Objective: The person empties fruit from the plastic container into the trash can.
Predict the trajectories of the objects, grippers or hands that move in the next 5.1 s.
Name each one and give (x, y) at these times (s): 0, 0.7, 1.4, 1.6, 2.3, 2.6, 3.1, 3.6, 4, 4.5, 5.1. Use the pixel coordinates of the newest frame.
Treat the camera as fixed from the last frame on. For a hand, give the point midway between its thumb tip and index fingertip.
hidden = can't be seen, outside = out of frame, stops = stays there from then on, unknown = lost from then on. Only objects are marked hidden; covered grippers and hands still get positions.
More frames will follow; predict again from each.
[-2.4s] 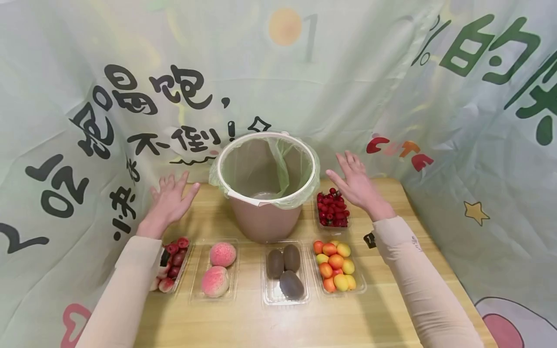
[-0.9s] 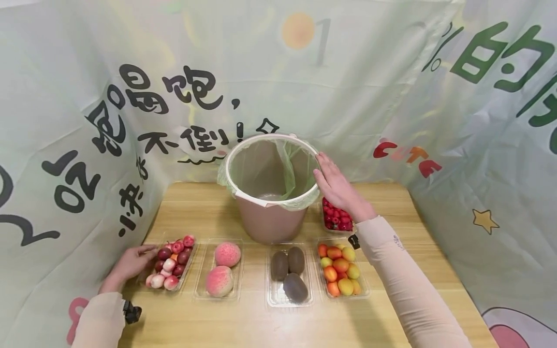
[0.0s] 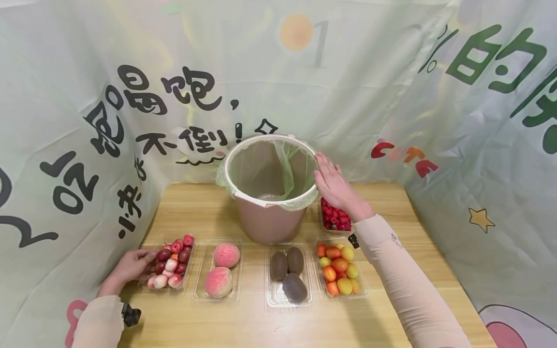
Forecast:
clear plastic container: (171, 265) (176, 250) (184, 213) (186, 200) (198, 160) (212, 153) (236, 143) (251, 137) (255, 139) stops
bunch of small red and white fruits: (171, 263) (177, 247) (185, 210) (187, 198) (199, 158) (213, 151) (235, 141) (252, 139) (255, 144) stops
left hand: (159, 256) (160, 246) (168, 208) (170, 196) (181, 158) (195, 150) (216, 142) (233, 133) (238, 131) stops

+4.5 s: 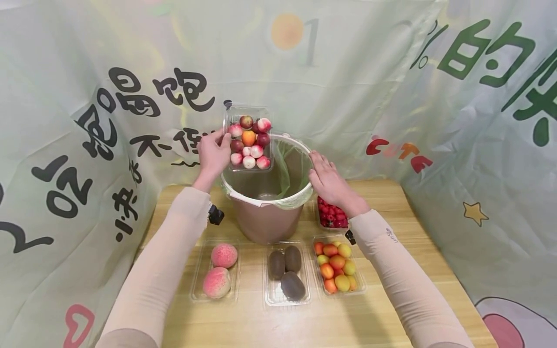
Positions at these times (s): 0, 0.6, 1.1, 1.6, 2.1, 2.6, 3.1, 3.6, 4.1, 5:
clear plastic container: (249, 138) (251, 138) (254, 137) (254, 137) (255, 135) (252, 133) (251, 132) (244, 130) (220, 123) (178, 152)
bunch of small red and white fruits: (250, 143) (249, 144) (252, 161) (253, 154) (255, 154) (264, 194) stops
left hand: (233, 129) (234, 128) (235, 128) (236, 127) (235, 126) (234, 125) (232, 122) (227, 123) (206, 119) (153, 152)

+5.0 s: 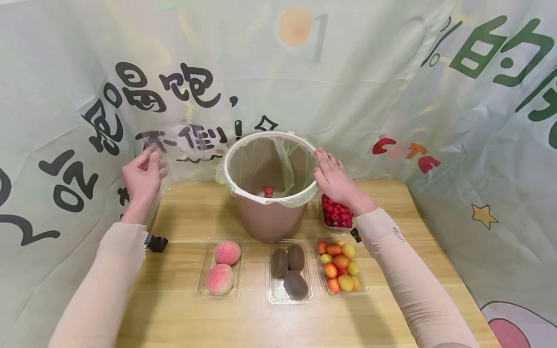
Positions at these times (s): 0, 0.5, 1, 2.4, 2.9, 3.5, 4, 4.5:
clear plastic container: (184, 149) (172, 198) (173, 231) (171, 264) stops
left hand: (159, 148) (153, 194) (154, 224) (153, 253) (147, 248) (173, 239) (196, 247) (204, 251)

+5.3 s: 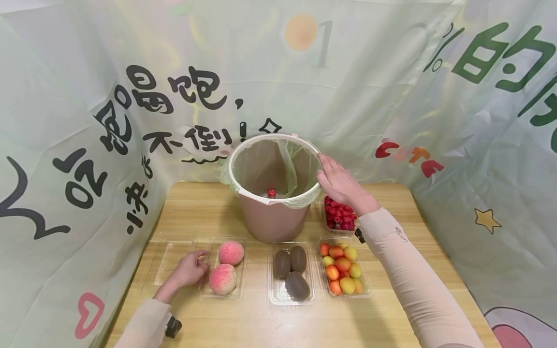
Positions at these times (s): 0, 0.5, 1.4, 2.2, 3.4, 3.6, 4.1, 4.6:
clear plastic container: (223, 268) (223, 268) (213, 246) (200, 208) (215, 160) (227, 155) (250, 149) (261, 146)
pink peach: (231, 253) (230, 253) (217, 228) (201, 191) (215, 142) (224, 138) (246, 133) (256, 129)
pink and cream peach: (223, 279) (223, 279) (213, 255) (196, 217) (213, 168) (222, 162) (243, 158) (254, 156)
left hand: (211, 261) (213, 265) (200, 246) (184, 207) (201, 159) (211, 153) (230, 147) (240, 143)

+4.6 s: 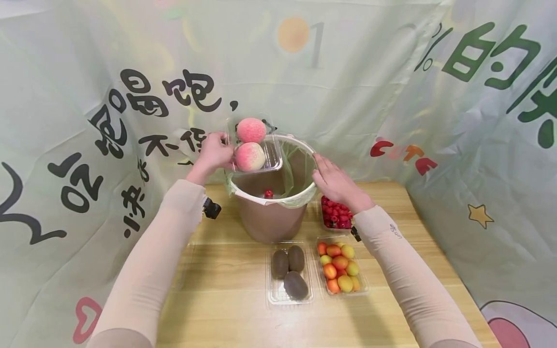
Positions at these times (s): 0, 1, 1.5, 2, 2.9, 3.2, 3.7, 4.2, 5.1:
clear plastic container: (256, 147) (259, 139) (259, 138) (257, 135) (256, 130) (256, 130) (254, 130) (252, 130) (237, 131)
pink peach: (251, 130) (262, 125) (262, 125) (259, 122) (258, 117) (260, 121) (274, 159) (288, 194) (288, 194)
pink and cream peach: (250, 157) (255, 152) (254, 152) (252, 149) (252, 144) (253, 151) (269, 195) stops
left hand: (236, 145) (241, 132) (239, 132) (237, 129) (235, 125) (235, 125) (233, 130) (232, 130) (218, 134)

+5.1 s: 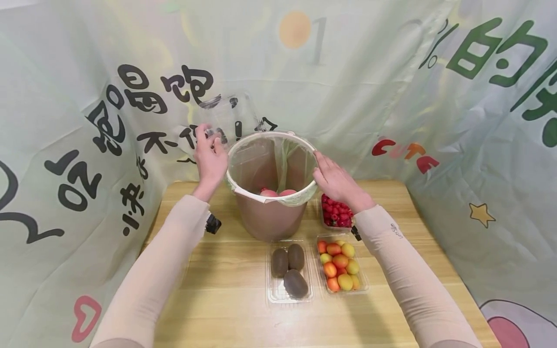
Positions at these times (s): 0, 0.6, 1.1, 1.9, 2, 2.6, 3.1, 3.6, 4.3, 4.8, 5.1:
clear plastic container: (237, 129) (208, 136) (185, 157) (183, 185) (187, 189) (207, 217) (218, 239) (224, 264) (225, 272) stops
left hand: (218, 131) (191, 144) (172, 159) (179, 182) (182, 188) (192, 213) (204, 236) (213, 254) (209, 263) (206, 263) (206, 258)

